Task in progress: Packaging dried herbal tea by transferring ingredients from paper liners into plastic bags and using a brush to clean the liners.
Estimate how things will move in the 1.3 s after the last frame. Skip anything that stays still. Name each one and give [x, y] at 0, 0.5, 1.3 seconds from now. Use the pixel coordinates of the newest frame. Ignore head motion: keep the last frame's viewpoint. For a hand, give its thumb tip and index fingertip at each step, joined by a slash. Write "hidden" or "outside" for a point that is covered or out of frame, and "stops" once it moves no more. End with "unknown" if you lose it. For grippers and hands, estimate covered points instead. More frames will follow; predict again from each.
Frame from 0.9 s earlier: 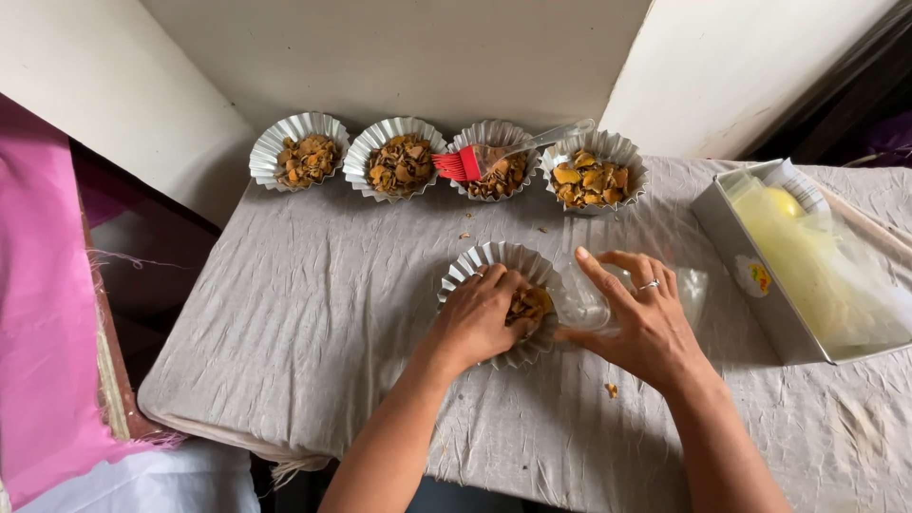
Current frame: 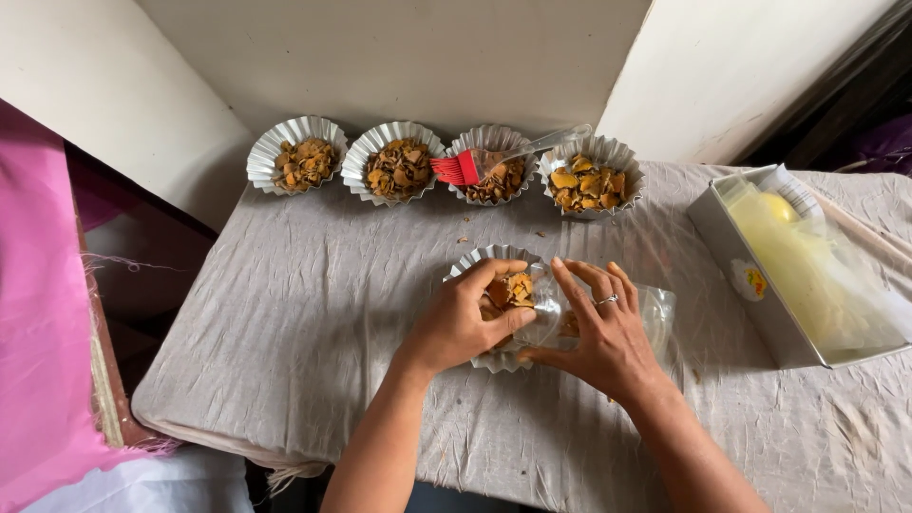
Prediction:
left hand: [527, 321]/[525, 268] [529, 303]/[541, 251] [557, 358]/[544, 312]
right hand: [521, 355]/[552, 262] [517, 353]/[558, 260] [529, 338]/[578, 259]

